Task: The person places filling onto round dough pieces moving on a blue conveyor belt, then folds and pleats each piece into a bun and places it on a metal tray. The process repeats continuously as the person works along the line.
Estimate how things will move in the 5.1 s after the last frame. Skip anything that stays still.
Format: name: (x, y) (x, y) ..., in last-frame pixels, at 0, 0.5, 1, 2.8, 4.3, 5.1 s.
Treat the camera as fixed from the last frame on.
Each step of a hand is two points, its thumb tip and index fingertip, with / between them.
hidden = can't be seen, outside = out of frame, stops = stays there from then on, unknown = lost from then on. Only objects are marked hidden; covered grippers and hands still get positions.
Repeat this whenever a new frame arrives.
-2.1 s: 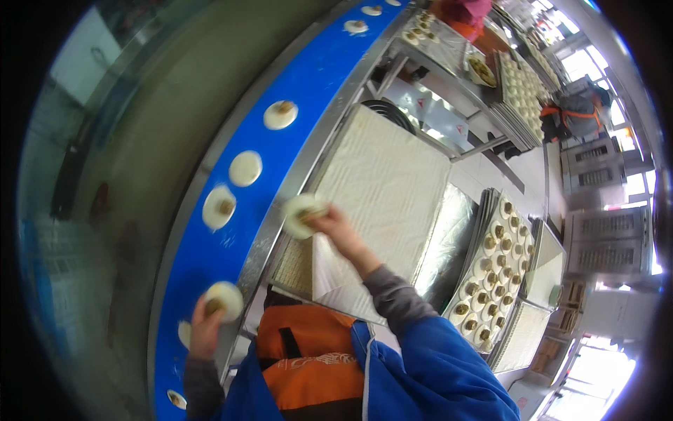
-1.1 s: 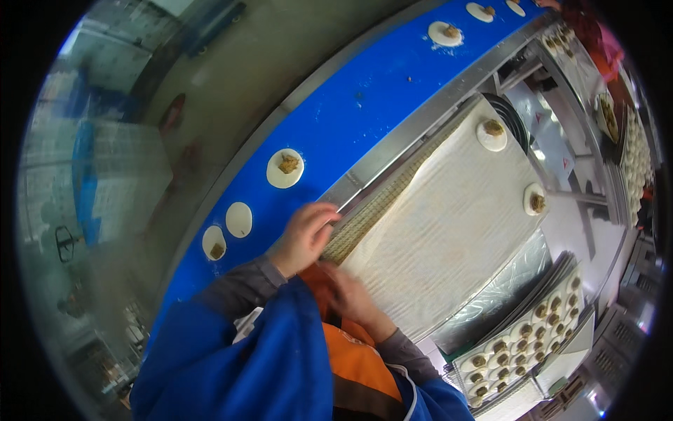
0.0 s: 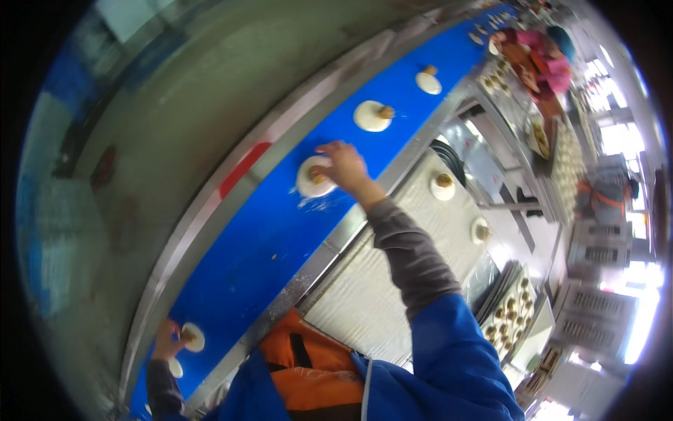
dough round with filling: (317, 176) (342, 244) (455, 205) hidden (464, 207) (464, 207)
dough round with filling: (191, 338) (183, 356) (419, 216) (421, 201) stops
dough round with filling: hidden (498, 66) (498, 66) (379, 125) (445, 223) (445, 223)
dough round with filling: (428, 82) (428, 82) (428, 82) (213, 323) (358, 296) (464, 242)
dough round with filling: hidden (502, 53) (502, 53) (502, 53) (502, 53) (235, 289)
left hand: (186, 339)/(176, 330) (185, 356)/(173, 335) (409, 220)/(408, 206) (212, 322)/(209, 312) (348, 298)/(354, 281) (234, 288)/(225, 272)
right hand: (315, 171)/(322, 154) (325, 238)/(326, 221) (460, 198)/(462, 197) (390, 118)/(384, 106) (416, 270)/(413, 252) (402, 211)/(406, 190)

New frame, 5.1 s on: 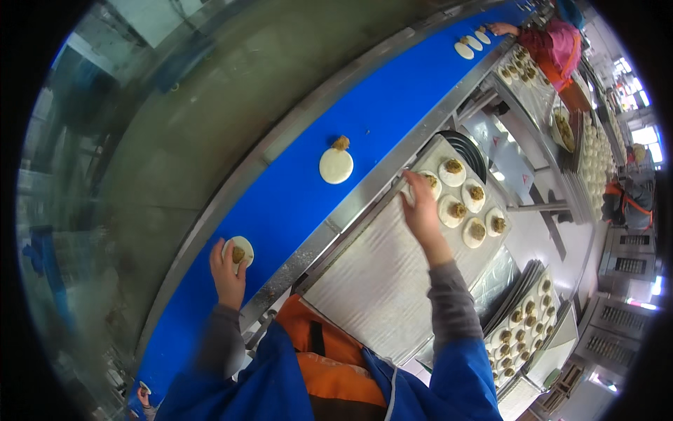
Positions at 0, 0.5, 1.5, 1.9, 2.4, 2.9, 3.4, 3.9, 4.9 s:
dough round with filling: (336, 164) (290, 215) (487, 252) stops
dough round with filling: (238, 254) (210, 294) (273, 257) (408, 220) stops
dough round with filling: (482, 37) (482, 37) (482, 37) (482, 37) (482, 37) (339, 169) (286, 216) (408, 244) (434, 237)
dough round with filling: (464, 49) (464, 49) (464, 49) (464, 49) (317, 192) (264, 237) (229, 282) (293, 306) (453, 256)
left hand: (244, 261)/(237, 246) (209, 299)/(204, 289) (265, 259)/(272, 245) (409, 226)/(411, 209) (321, 178)/(321, 161) (265, 243)/(263, 222) (233, 292)/(227, 275) (267, 296)/(279, 284) (449, 271)/(449, 247)
right hand: (405, 196)/(407, 175) (289, 221)/(285, 206) (485, 246)/(484, 246) (493, 258)/(503, 256) (385, 189)/(382, 171) (346, 156)/(333, 139) (284, 228)/(295, 207) (405, 244)/(410, 235) (449, 259)/(459, 252)

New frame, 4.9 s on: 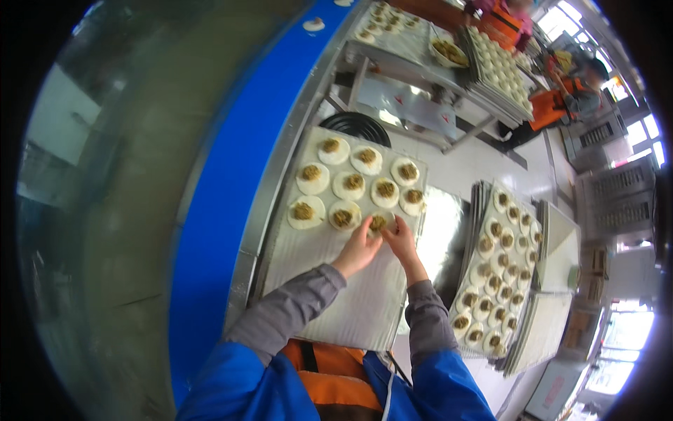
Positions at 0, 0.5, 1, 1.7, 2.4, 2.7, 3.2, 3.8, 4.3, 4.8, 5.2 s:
dough round with filling: (313, 25) (313, 25) (313, 25) (247, 104) (198, 171) (186, 200) (179, 264) (212, 290) (224, 290) (262, 276) (303, 255)
dough round with filling: hidden outside outside outside outside outside outside (296, 82) (267, 117) (372, 187) (407, 231)
left hand: (380, 239)/(370, 218) (321, 272)/(326, 262) (252, 230)/(258, 223) (267, 116)/(259, 107) (226, 198)/(217, 180) (219, 231)/(211, 216) (205, 295)/(207, 282) (230, 321)/(237, 306) (239, 323)/(240, 301) (272, 298)/(270, 277) (311, 265)/(304, 245)
right hand: (381, 229)/(391, 217) (372, 229)/(372, 215) (373, 237)/(373, 220) (388, 250)/(387, 237) (314, 179)/(304, 168) (287, 173)/(275, 164) (308, 123)/(298, 118) (290, 77)/(281, 72) (255, 120)/(270, 110) (380, 197)/(380, 177) (411, 233)/(412, 234)

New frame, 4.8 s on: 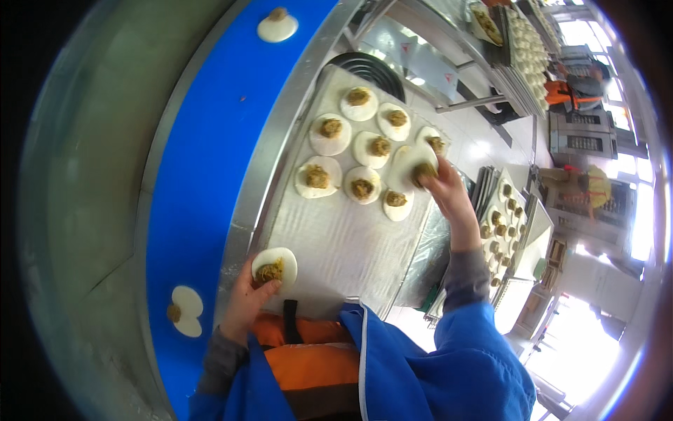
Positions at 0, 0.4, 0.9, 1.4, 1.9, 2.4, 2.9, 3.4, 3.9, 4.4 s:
dough round with filling: (273, 269) (313, 230) (310, 214) (302, 219) stops
dough round with filling: (415, 168) (418, 205) stops
dough round with filling: hidden hidden hidden hidden (211, 94) (170, 196) (283, 265) (288, 253) stops
dough round with filling: hidden hidden hidden hidden (174, 209) (163, 291) (183, 353) (277, 300) (273, 291) (273, 291)
dough round with filling: hidden hidden hidden outside outside outside outside outside (227, 127) (163, 204)
left hand: (276, 284)/(269, 255) (316, 239)/(307, 212) (312, 223)/(306, 198) (224, 148)/(203, 124) (198, 212)/(191, 199) (186, 281)/(171, 263) (196, 336)/(183, 319) (287, 293)/(277, 266) (237, 114)/(223, 98) (211, 215)/(207, 197)
right hand: (417, 177)/(415, 151) (417, 204)/(416, 204) (439, 200)/(451, 188) (303, 69)/(296, 47) (236, 98)/(238, 80) (204, 182)/(197, 166) (294, 254)/(297, 236) (322, 239)/(317, 224) (282, 93)/(275, 78) (311, 17)/(298, 3)

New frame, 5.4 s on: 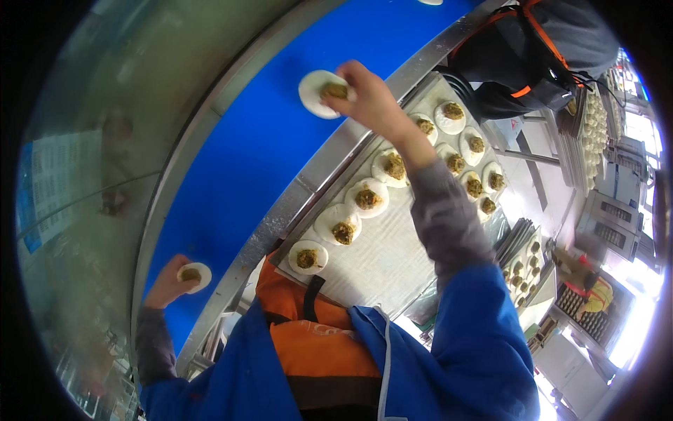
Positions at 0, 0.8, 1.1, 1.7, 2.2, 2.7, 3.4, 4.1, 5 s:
dough round with filling: (324, 94) (403, 214) stops
dough round with filling: (193, 277) (385, 258) (379, 254) (371, 248) stops
dough round with filling: outside outside outside (338, 52) (281, 106) (294, 237) (420, 235) stops
dough round with filling: outside outside outside (250, 129) (202, 201) (191, 263) (415, 285) (440, 258) (440, 258)
dough round with filling: hidden hidden hidden hidden hidden hidden hidden outside (384, 39)
left hand: (196, 286)/(192, 269) (383, 258)/(386, 237) (389, 248)/(400, 226) (270, 140)/(269, 127) (213, 209)/(205, 191) (188, 263)/(181, 246) (404, 287)/(410, 264) (400, 103)/(403, 91) (395, 29)/(397, 26)
right hand: (327, 105)/(339, 81) (418, 230)/(429, 217) (432, 232)/(436, 220) (362, 60)/(348, 46) (287, 104)/(296, 84) (280, 240)/(283, 209) (416, 277)/(418, 260) (449, 261)/(458, 252) (463, 266)/(467, 257)

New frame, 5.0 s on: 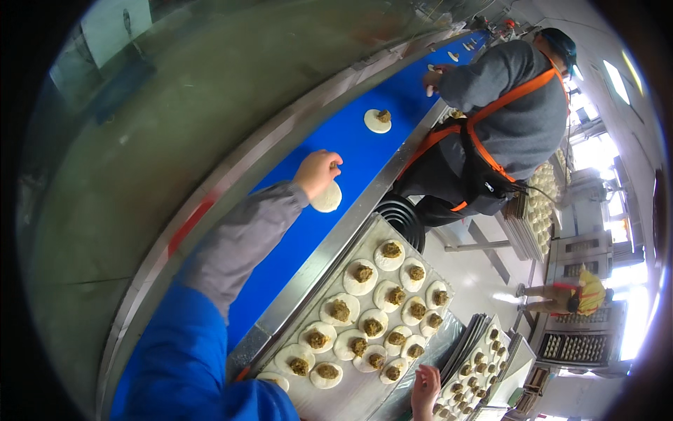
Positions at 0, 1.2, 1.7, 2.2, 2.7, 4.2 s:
dough round with filling: (377, 120) (288, 212) (230, 267) (351, 390) (350, 385) (350, 385)
dough round with filling: (325, 195) (210, 334) (202, 392) outside (372, 409) (372, 398)
dough round with filling: hidden (422, 65) hidden hidden hidden (307, 195)
left hand: (338, 173)/(339, 170) (220, 338)/(219, 318) (203, 395)/(205, 373) outside/(315, 404) (368, 413)/(368, 386) (316, 194)/(318, 180)
right hand: (418, 374)/(419, 366) (296, 207)/(298, 194) (225, 270)/(229, 245) (349, 388)/(351, 371) (371, 405)/(370, 391) (401, 380)/(405, 370)

